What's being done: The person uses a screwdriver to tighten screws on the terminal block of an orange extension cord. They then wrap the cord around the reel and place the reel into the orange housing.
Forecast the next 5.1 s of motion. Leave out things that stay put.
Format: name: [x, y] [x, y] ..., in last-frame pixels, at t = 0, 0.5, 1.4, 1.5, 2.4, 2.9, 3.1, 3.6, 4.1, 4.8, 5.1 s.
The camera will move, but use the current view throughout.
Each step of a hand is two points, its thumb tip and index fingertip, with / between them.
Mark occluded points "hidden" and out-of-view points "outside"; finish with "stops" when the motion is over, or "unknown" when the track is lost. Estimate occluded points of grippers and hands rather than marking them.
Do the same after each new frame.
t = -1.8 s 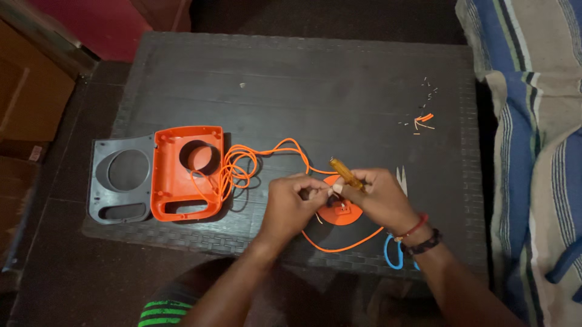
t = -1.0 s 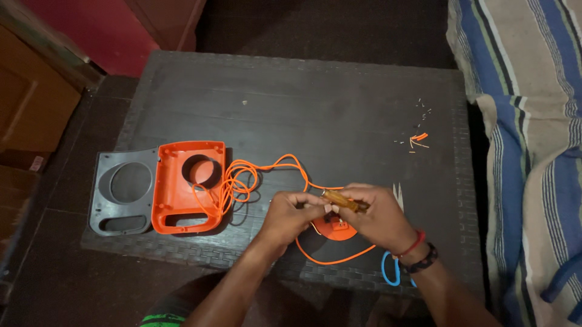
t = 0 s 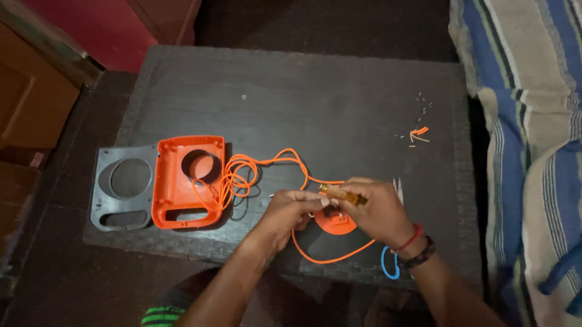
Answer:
amber-handled screwdriver: [343, 194] [341, 193] [345, 192] [344, 193] [342, 180] [343, 179] [347, 188] [345, 187] [347, 177] [383, 162] [362, 152]
orange power cord: [305, 173] [304, 174] [305, 173] [305, 175] [304, 174] [305, 172] [306, 172] [304, 173] [304, 173] [302, 165] [299, 152]
left hand: [324, 202]/[328, 203] [324, 203]/[325, 204] [321, 199]/[327, 201] [320, 199]/[327, 201] [322, 193]/[324, 192] [330, 197]/[327, 190] [330, 197]/[327, 189] [328, 196]/[326, 188] [328, 192]/[327, 188] [295, 162]/[297, 163] [306, 157]/[306, 157]
right hand: [337, 199]/[329, 187] [334, 199]/[329, 191] [332, 199]/[330, 196] [331, 200]/[330, 196] [339, 190]/[332, 197] [337, 192]/[332, 193] [336, 196]/[335, 189] [336, 195]/[334, 190] [340, 191]/[334, 187] [365, 156]/[373, 180] [349, 159]/[354, 157]

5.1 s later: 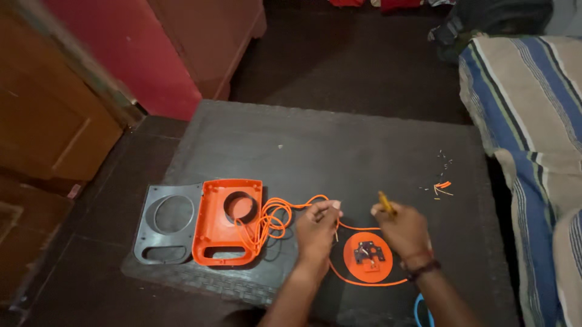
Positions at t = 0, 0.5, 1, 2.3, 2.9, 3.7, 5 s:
amber-handled screwdriver: [387, 203] [371, 170] [403, 222] [411, 221] [413, 219] [406, 222] [407, 213]
orange power cord: [329, 201] [326, 199] [333, 213] [332, 216] [335, 213] [340, 214] [343, 213]
left hand: [336, 206]/[335, 206] [337, 203]/[338, 202] [366, 223]/[368, 225] [384, 219]/[386, 220] [383, 217]/[385, 217] [383, 219]/[382, 217] [389, 223]/[387, 215]
right hand: [376, 209]/[379, 207] [361, 178]/[371, 176] [377, 230]/[378, 226] [394, 223]/[395, 220] [392, 220]/[389, 216] [389, 223]/[384, 221] [394, 219]/[385, 224]

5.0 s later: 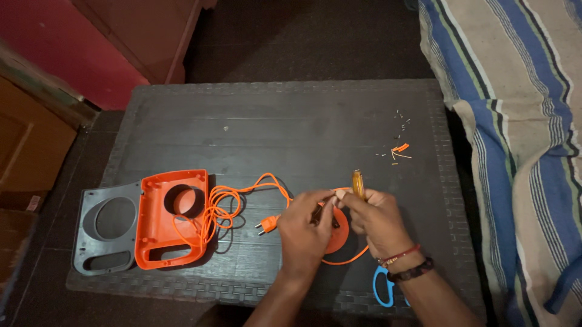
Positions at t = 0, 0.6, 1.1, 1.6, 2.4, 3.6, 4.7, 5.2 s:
amber-handled screwdriver: [358, 185] [354, 190] [356, 189] [359, 192] [352, 191] [350, 190] [337, 209] [347, 201]
left hand: [333, 201]/[330, 192] [323, 198]/[325, 194] [329, 199]/[333, 195] [326, 198]/[330, 197] [325, 197]/[328, 196] [324, 196]/[327, 197] [317, 201]/[319, 205] [322, 201]/[329, 204]
right hand: [345, 193]/[337, 200] [341, 199]/[331, 200] [343, 199]/[336, 204] [338, 201]/[337, 201] [338, 203]/[333, 204] [343, 200]/[339, 211] [334, 210]/[327, 197] [337, 203]/[339, 195]

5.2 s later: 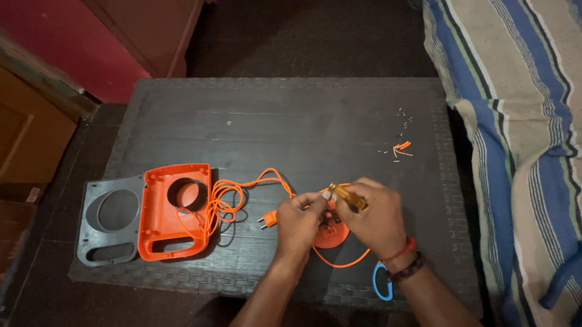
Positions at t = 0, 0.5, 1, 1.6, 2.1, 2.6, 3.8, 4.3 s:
amber-handled screwdriver: [348, 196] [352, 190] [350, 199] [350, 197] [346, 199] [330, 206] [324, 210] [324, 208]
left hand: [324, 196]/[331, 199] [330, 195]/[334, 204] [326, 198]/[325, 209] [320, 202]/[331, 204] [313, 205]/[320, 212] [311, 217]/[315, 207] [311, 226]/[311, 218] [307, 225]/[304, 220]
right hand: [339, 198]/[341, 190] [340, 198]/[338, 196] [336, 199]/[338, 192] [332, 203]/[329, 198] [333, 205]/[330, 204] [321, 219]/[317, 221] [320, 221]/[316, 228] [317, 217]/[315, 228]

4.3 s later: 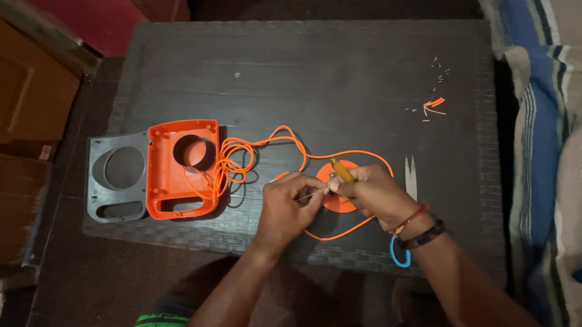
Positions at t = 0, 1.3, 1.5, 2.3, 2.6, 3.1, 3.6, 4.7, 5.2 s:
amber-handled screwdriver: [343, 172] [366, 163] [355, 161] [345, 170] [366, 160] [347, 171] [347, 170] [375, 148] [353, 172]
right hand: [335, 181]/[333, 193] [349, 178]/[364, 170] [337, 184]/[348, 156] [331, 191]/[338, 160] [358, 171]/[350, 156] [334, 180]/[338, 172] [336, 182]/[338, 174] [363, 148]/[364, 156] [332, 187]/[346, 183]

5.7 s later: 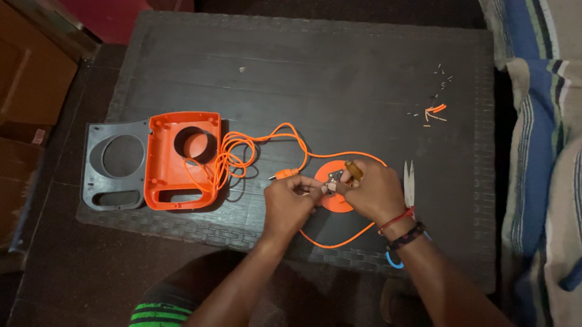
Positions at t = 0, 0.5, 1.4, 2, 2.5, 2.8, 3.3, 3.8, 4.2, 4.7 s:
amber-handled screwdriver: [354, 171] [358, 169] [354, 157] [353, 157] [340, 168] [338, 166] [337, 167] [339, 170] [350, 175] [351, 167]
right hand: [333, 187]/[346, 185] [344, 167]/[348, 177] [342, 163]/[342, 151] [341, 162]/[346, 151] [327, 176]/[338, 157] [332, 170]/[323, 144] [329, 173]/[325, 151] [325, 173]/[332, 155] [329, 175]/[331, 155] [341, 167]/[339, 151]

